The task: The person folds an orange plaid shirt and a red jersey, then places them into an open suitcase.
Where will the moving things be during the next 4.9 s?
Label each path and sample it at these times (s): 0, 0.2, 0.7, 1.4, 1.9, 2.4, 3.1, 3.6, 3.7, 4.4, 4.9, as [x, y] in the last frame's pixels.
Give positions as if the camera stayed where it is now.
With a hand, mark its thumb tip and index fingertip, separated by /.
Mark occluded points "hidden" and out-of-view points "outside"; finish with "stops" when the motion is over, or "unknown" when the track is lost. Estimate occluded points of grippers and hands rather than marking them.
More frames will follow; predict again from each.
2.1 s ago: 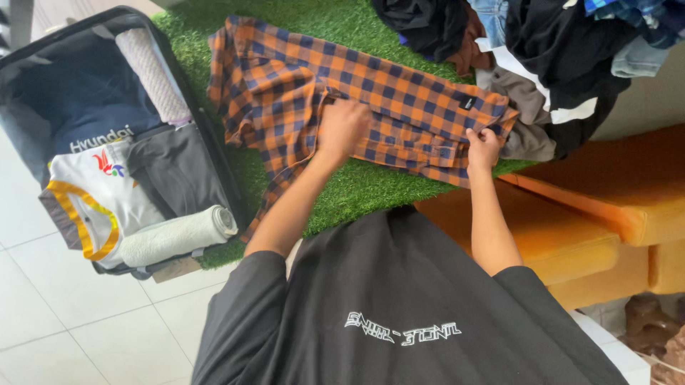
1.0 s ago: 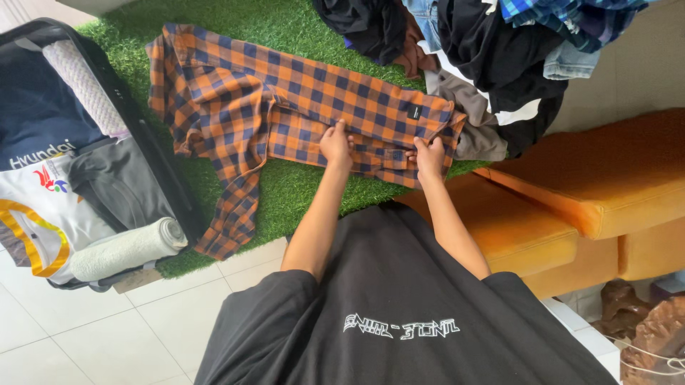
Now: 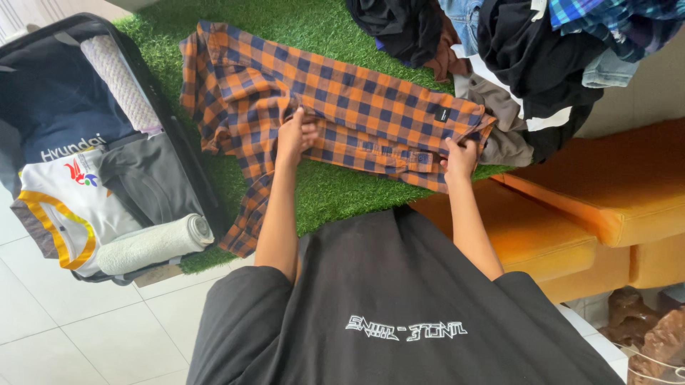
orange plaid shirt: [324, 111] [324, 105] stops
left hand: [298, 111]/[307, 119] [323, 107]/[316, 112] [390, 109]/[400, 81] [351, 92]/[335, 52] [294, 82]/[278, 46] [256, 82]/[230, 40] [322, 96]/[319, 62] [264, 86]/[251, 46] [257, 85]/[242, 44] [239, 136]/[209, 101] [238, 132]/[228, 117]
right hand: [446, 141]/[452, 143] [462, 128]/[477, 121] [389, 108]/[403, 82] [391, 108]/[410, 80] [395, 109]/[412, 80] [395, 109]/[414, 81] [330, 101]/[342, 71] [331, 101]/[343, 72] [331, 102]/[343, 73] [335, 100]/[347, 72] [304, 104]/[308, 78]

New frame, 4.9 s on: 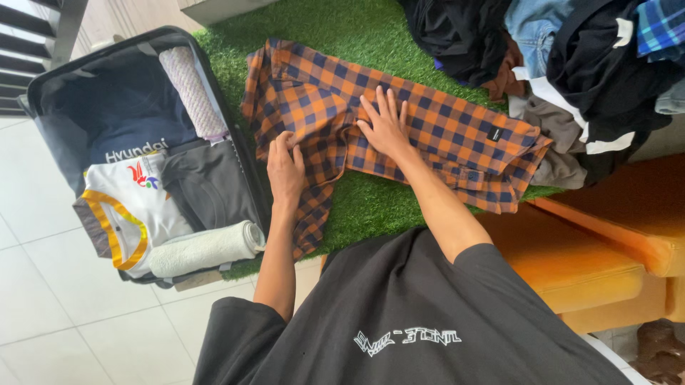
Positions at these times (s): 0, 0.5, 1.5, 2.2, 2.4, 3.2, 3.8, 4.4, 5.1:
orange plaid shirt: [378, 122] [375, 120] [378, 120] [378, 120] [380, 120] [366, 107] [362, 119] [362, 143] [375, 128]
left hand: [298, 147]/[291, 133] [316, 150]/[312, 134] [343, 114]/[324, 80] [253, 61]/[244, 60] [259, 65]/[246, 69] [343, 82]/[331, 58] [364, 112]/[347, 80] [380, 171]/[365, 158] [321, 249]/[308, 242]
right hand: [358, 122]/[363, 97] [359, 132]/[365, 98] [362, 123]/[365, 97] [361, 123]/[364, 98] [363, 122]/[365, 97] [382, 111]/[394, 85] [473, 149]/[489, 122] [470, 157]/[486, 129] [446, 153]/[451, 133]

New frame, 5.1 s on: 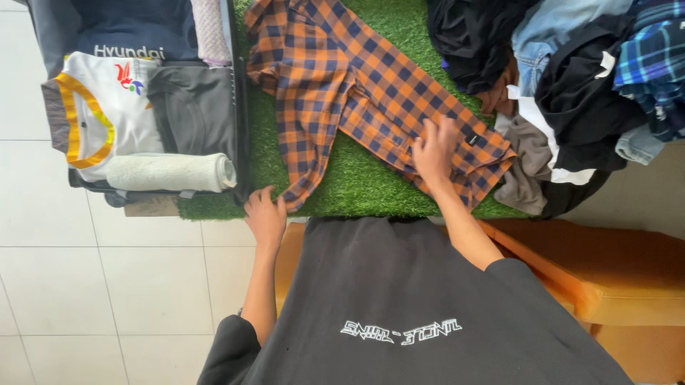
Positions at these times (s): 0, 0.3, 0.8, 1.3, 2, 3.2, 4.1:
orange plaid shirt: [364, 96] [354, 95] [338, 82] [344, 83] [345, 78] [356, 68] [364, 73]
left hand: [281, 198]/[271, 188] [294, 210]/[285, 199] [263, 145]/[287, 139] [278, 177]/[295, 161] [266, 81]/[268, 72] [278, 44]/[303, 26] [289, 16]/[292, 5]
right hand: [420, 139]/[428, 121] [308, 176]/[300, 166] [291, 192]/[286, 161] [295, 168]/[286, 153] [303, 160]/[296, 157] [438, 111]/[434, 84] [465, 149]/[476, 135]

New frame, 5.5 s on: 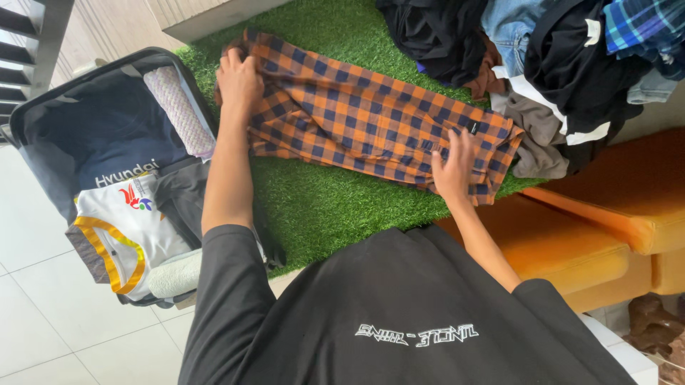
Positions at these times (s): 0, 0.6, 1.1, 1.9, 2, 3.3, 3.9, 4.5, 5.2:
orange plaid shirt: [369, 120] [364, 119] [353, 115] [351, 119] [350, 120] [359, 148] [357, 149] [352, 162] [352, 150]
left hand: [258, 73]/[257, 63] [254, 73]/[249, 67] [333, 109]/[321, 76] [323, 123]/[301, 105] [324, 144]/[309, 131] [455, 200]/[457, 201] [465, 217]/[460, 213] [446, 242]/[450, 219] [470, 213]/[486, 193]
right hand: [438, 152]/[455, 132] [418, 155]/[430, 131] [363, 140]/[369, 112] [435, 129]/[449, 106] [445, 128]/[464, 104] [477, 162]/[481, 154] [484, 173]/[483, 164] [494, 146]/[476, 142] [493, 167]/[468, 158]

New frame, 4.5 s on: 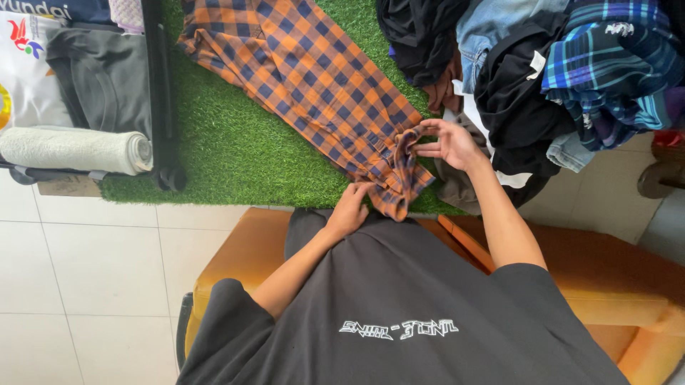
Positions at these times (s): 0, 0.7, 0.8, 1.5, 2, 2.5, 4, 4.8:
orange plaid shirt: [305, 88] [311, 82] [310, 81] [302, 69] [304, 68] [306, 72] [330, 105] [336, 91]
left hand: [361, 207]/[373, 183] [394, 193]/[414, 178] [396, 193]/[414, 175] [353, 157]/[349, 149] [376, 177]/[383, 158] [390, 192]/[392, 157] [403, 223]/[412, 197] [383, 223]/[399, 197]
right hand: [437, 130]/[424, 125] [430, 154]/[411, 136] [439, 152]/[413, 137] [409, 112]/[414, 102] [396, 137]/[402, 126] [385, 144]/[399, 119] [415, 190]/[420, 189] [403, 169]/[423, 151]

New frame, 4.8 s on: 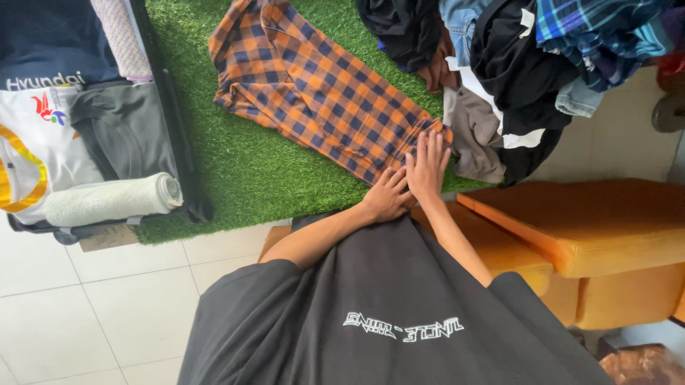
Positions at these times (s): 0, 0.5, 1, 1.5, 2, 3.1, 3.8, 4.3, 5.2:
orange plaid shirt: [326, 98] [320, 91] [322, 90] [324, 84] [326, 80] [325, 77] [314, 62] [316, 75] [338, 77]
left hand: [402, 211]/[411, 183] [387, 208]/[413, 179] [381, 201]/[406, 177] [376, 192]/[397, 167] [275, 45]/[272, 33] outside [383, 170]/[387, 165] [403, 189]/[399, 158] [399, 172]/[395, 153]
right hand: [408, 154]/[423, 133] [432, 124]/[435, 110] [428, 117]/[431, 111] [428, 109]/[440, 89] [434, 140]/[448, 140] [423, 142]/[429, 142] [434, 127]/[442, 121] [446, 141]/[435, 117] [449, 124]/[423, 114]

